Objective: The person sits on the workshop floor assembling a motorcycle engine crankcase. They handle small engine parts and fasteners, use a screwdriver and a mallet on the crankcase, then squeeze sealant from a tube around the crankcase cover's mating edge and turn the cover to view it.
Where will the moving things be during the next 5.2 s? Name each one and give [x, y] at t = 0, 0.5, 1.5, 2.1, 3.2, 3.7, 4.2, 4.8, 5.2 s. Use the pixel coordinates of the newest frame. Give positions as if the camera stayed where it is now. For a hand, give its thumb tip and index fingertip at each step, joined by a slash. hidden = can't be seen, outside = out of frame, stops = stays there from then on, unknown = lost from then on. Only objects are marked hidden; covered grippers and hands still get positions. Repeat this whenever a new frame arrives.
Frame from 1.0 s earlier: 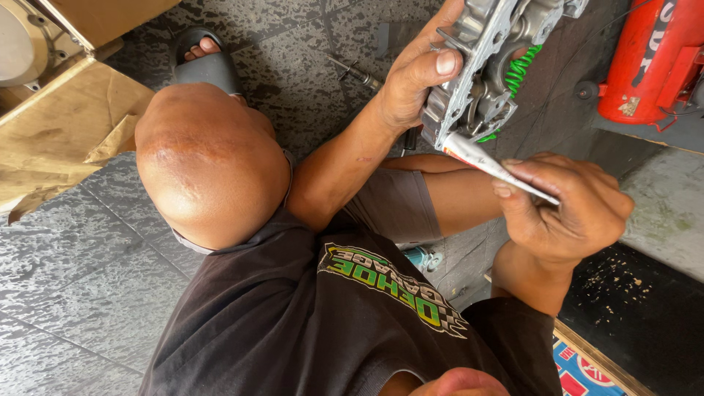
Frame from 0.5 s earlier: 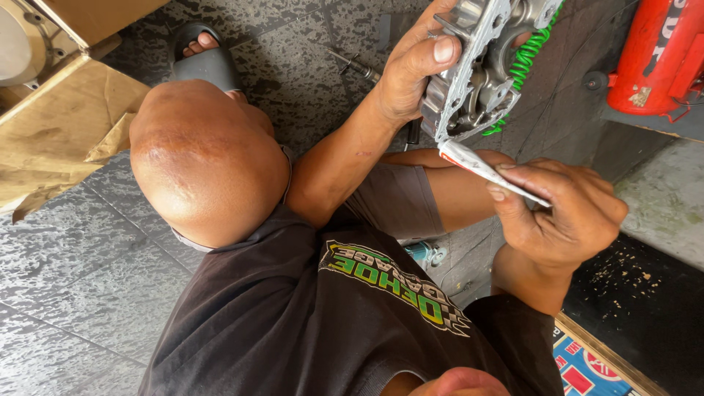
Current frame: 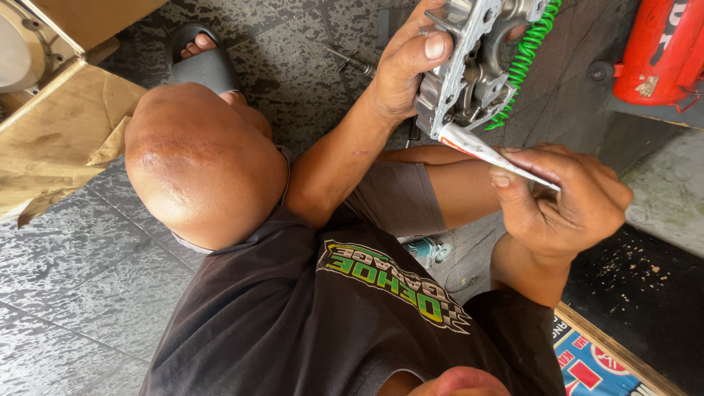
silver metal engine cover: [475, 52] [467, 53] [448, 65] [448, 64] [462, 57] [484, 48] [500, 59] [503, 63] [502, 64]
white ThreeBond sealant tube: [495, 158] [513, 161] [538, 161] [542, 165] [565, 153] [554, 149] [676, 80] outside [692, 58]
left hand: [440, 47]/outside [426, 47]/outside [390, 90]/[426, 2] [391, 90]/[429, 0] [397, 78]/outside [415, 80]/outside [433, 88]/outside [447, 90]/outside [448, 93]/outside
right hand: [496, 161]/[522, 154] [514, 163]/[530, 160] [542, 164]/[540, 166] [545, 167]/[551, 164] [568, 156]/[573, 154] [561, 150]/[567, 150] [686, 97]/[680, 95] outside outside/[696, 70]

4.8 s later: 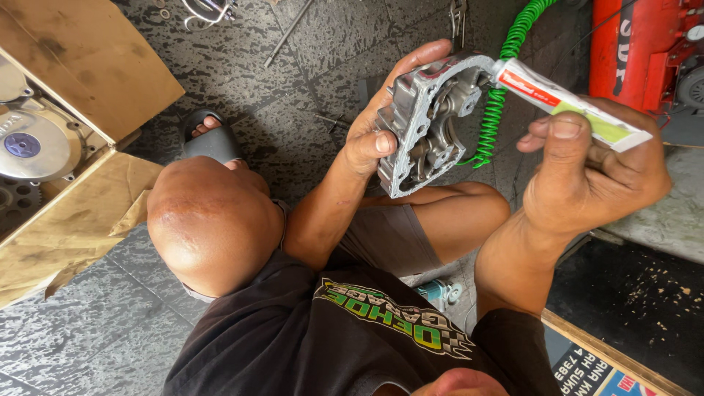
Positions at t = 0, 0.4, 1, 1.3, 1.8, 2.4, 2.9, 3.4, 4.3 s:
white ThreeBond sealant tube: [569, 106] [563, 105] [561, 100] [553, 100] [511, 127] [507, 133] [498, 140] [501, 140] [463, 173]
right hand: [571, 116]/[579, 108] [570, 105]/[571, 112] [566, 100]/[566, 111] [555, 106]/[558, 110] [514, 131]/[527, 126] [515, 128]/[527, 122] [508, 139]/[519, 127] [504, 139]/[518, 133] [460, 179]/[475, 164]

